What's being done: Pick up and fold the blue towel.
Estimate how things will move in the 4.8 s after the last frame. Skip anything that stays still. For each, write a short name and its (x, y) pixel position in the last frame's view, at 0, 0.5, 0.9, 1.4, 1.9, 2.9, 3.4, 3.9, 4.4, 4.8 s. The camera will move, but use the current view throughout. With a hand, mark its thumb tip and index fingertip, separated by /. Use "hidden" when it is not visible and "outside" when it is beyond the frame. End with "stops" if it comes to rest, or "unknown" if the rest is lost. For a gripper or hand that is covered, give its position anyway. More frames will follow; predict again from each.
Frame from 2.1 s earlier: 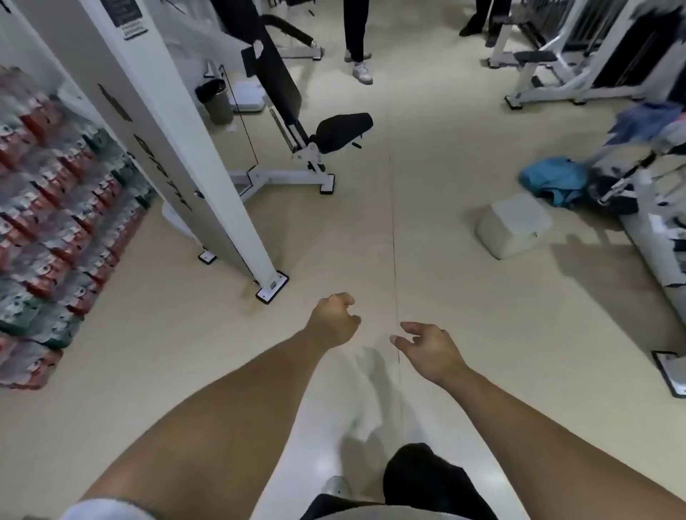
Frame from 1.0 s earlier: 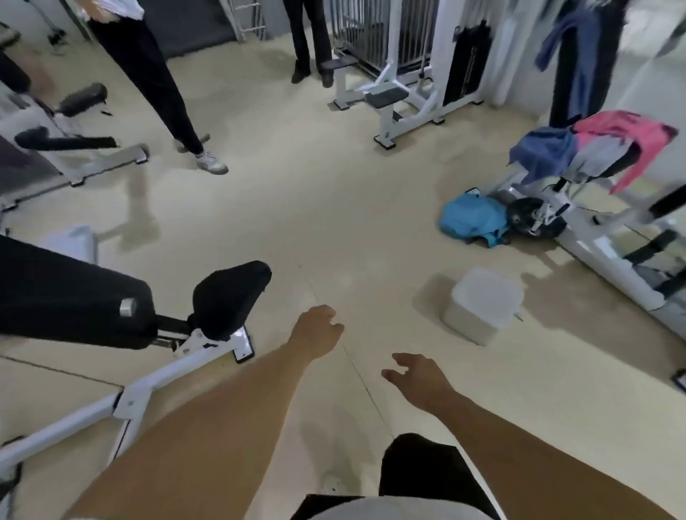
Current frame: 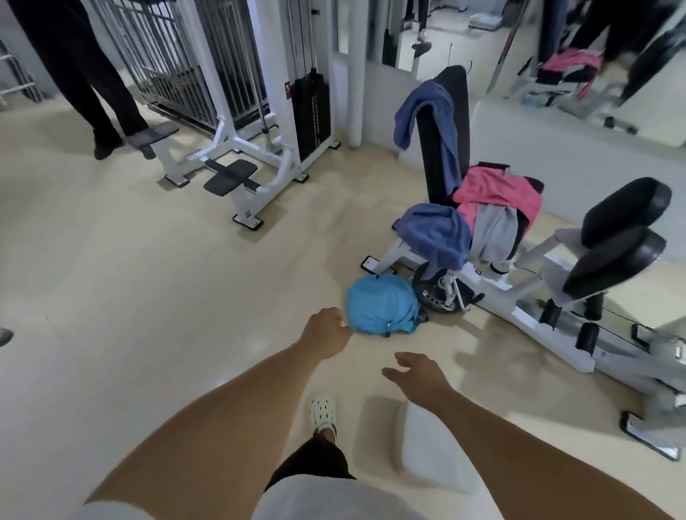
blue towel: (435, 235) (435, 235) (435, 235) (435, 235) (441, 240) (447, 300) (468, 266) (456, 270) (457, 257) (448, 259)
left hand: (351, 331)/(342, 319) (391, 229)/(391, 227) (433, 217)/(431, 219) (451, 225)/(446, 223) (438, 231)/(438, 224) (445, 271)/(440, 269) (454, 252)/(454, 251) (445, 252)/(434, 253) (436, 255)/(430, 257) (426, 250)/(426, 258)
right hand: (382, 372)/(398, 356) (412, 248)/(420, 254) (463, 223)/(471, 221) (468, 218)/(468, 219) (453, 218)/(455, 215) (452, 271)/(461, 265) (475, 260)/(483, 257) (464, 248)/(471, 248) (493, 228)/(492, 227) (494, 228)/(492, 226)

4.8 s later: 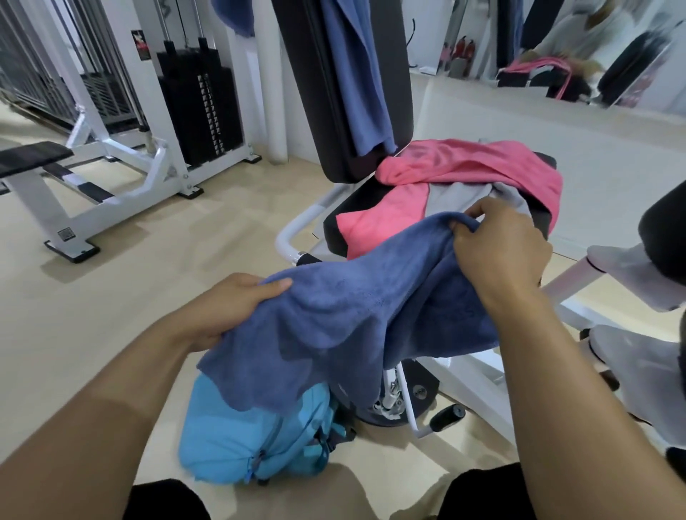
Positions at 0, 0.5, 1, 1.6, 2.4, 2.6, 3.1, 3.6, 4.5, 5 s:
blue towel: (359, 311) (352, 329) (366, 308) (358, 316) (353, 330) (359, 336) (360, 335) (342, 336) (354, 334) (359, 340)
left hand: (292, 284)/(295, 309) (345, 263)/(354, 250) (362, 313)/(345, 267) (332, 263)/(345, 257) (341, 262)/(358, 249) (339, 265)/(358, 268) (352, 268)/(355, 287) (352, 274)/(348, 283) (345, 274)/(340, 273) (334, 268)/(339, 270)
right hand: (474, 221)/(467, 220) (353, 265)/(338, 251) (374, 235)/(371, 240) (384, 300)/(348, 258) (355, 263)/(357, 265) (356, 262)/(357, 261) (361, 260)/(362, 260) (358, 263)/(350, 264) (352, 270)/(346, 264) (353, 270)/(350, 262)

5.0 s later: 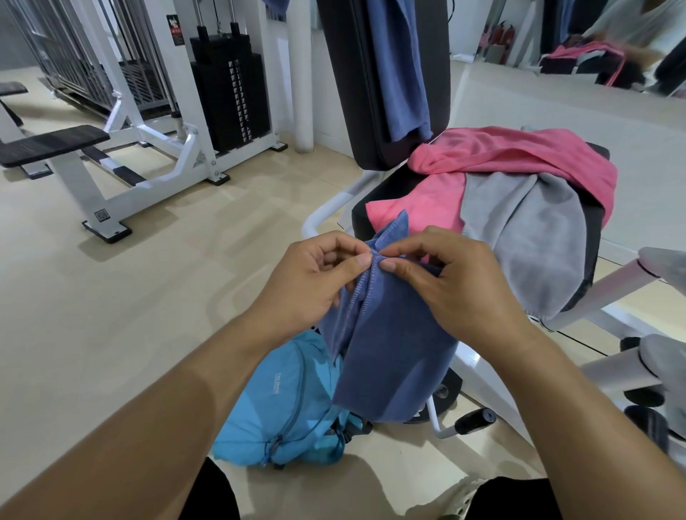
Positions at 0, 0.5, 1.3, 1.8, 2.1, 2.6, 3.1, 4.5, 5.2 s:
blue towel: (388, 335) (385, 333) (379, 330) (379, 326) (380, 326) (376, 330) (321, 319) (343, 321) (348, 349)
left hand: (364, 257)/(371, 259) (366, 257)/(374, 253) (368, 252)/(381, 249) (378, 272)/(375, 257) (375, 270)/(371, 253) (367, 275)/(372, 276) (275, 216)/(285, 232) (348, 270)/(327, 296) (366, 311)/(351, 309)
right hand: (385, 260)/(382, 252) (384, 260)/(382, 252) (386, 250)/(385, 255) (385, 249)/(389, 246) (387, 260)/(396, 260) (373, 268)/(378, 270) (339, 292)/(358, 280) (389, 268)/(391, 271) (398, 265)/(407, 261)

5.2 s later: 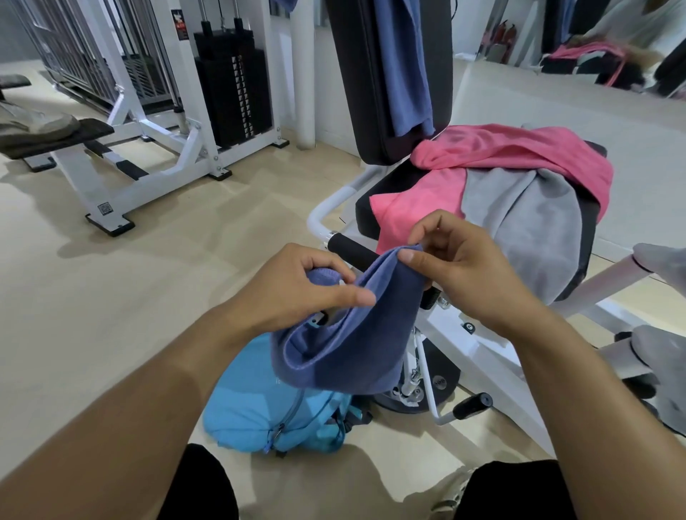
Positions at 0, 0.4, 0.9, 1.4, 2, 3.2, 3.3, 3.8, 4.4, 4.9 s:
blue towel: (354, 332) (348, 328) (370, 301) (364, 304) (340, 322) (354, 338) (354, 338) (328, 316) (348, 312) (303, 343)
left hand: (372, 296)/(356, 295) (356, 283)/(354, 286) (299, 222)/(259, 250) (277, 231)/(286, 237) (345, 254)/(353, 246) (347, 252)/(366, 263) (356, 255)/(370, 264) (324, 235)/(339, 237) (305, 238)/(314, 237) (317, 252)/(288, 270)
right hand: (402, 254)/(411, 250) (401, 284)/(408, 279) (462, 213)/(472, 212) (469, 217)/(470, 214) (357, 263)/(359, 263) (364, 266)/(363, 265) (366, 264)/(364, 264) (365, 295)/(379, 281) (395, 262)/(412, 245) (326, 368)/(319, 332)

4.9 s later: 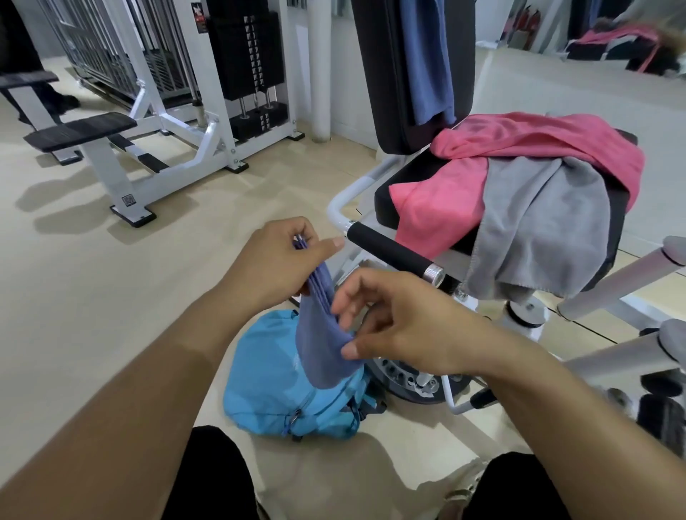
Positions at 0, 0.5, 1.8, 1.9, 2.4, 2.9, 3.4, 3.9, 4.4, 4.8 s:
blue towel: (324, 327) (311, 296) (327, 299) (338, 289) (384, 269) (357, 299) (340, 330) (358, 272) (363, 288) (345, 314)
left hand: (338, 239)/(310, 256) (302, 264)/(332, 233) (235, 226)/(231, 216) (243, 233)/(234, 225) (272, 228)/(280, 227) (295, 229)/(286, 234) (336, 269)/(325, 258) (241, 263)/(262, 262) (311, 257)/(270, 261) (329, 269)/(309, 262)
right hand: (347, 351)/(340, 315) (354, 304)/(353, 262) (401, 298)/(409, 305) (414, 281)/(411, 285) (472, 214)/(483, 236) (403, 226)/(427, 248) (343, 264)/(352, 267) (443, 212)/(448, 220) (440, 214)/(446, 221) (393, 244)/(402, 245)

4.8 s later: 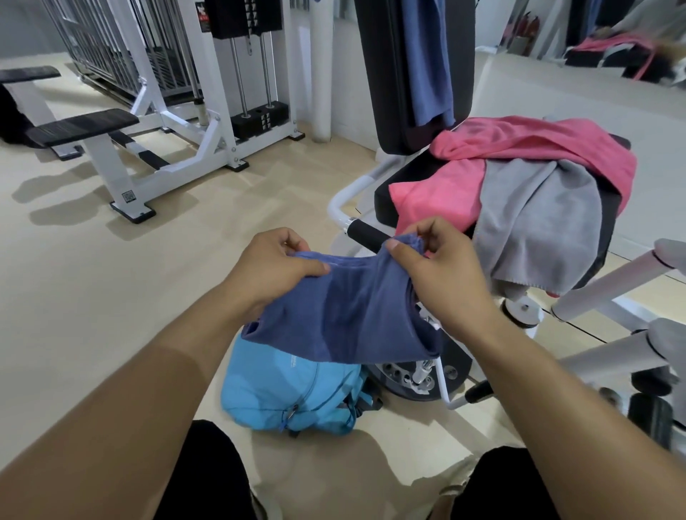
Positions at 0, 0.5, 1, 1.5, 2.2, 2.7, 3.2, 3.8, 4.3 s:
blue towel: (345, 308) (329, 306) (341, 317) (341, 305) (336, 306) (342, 323) (345, 307) (355, 301) (335, 317)
left hand: (330, 264)/(311, 257) (338, 262)/(337, 243) (345, 259)/(345, 242) (348, 250)/(345, 240) (342, 253)/(335, 239) (350, 261)/(346, 251) (351, 255)/(349, 244) (358, 330)/(341, 291) (337, 304)/(342, 270)
right hand: (392, 240)/(402, 241) (355, 271)/(351, 252) (352, 269)/(359, 268) (360, 260)/(365, 258) (358, 272)/(361, 264) (353, 285)/(356, 276) (364, 263)/(371, 263) (370, 264)/(378, 258) (340, 319)/(344, 262)

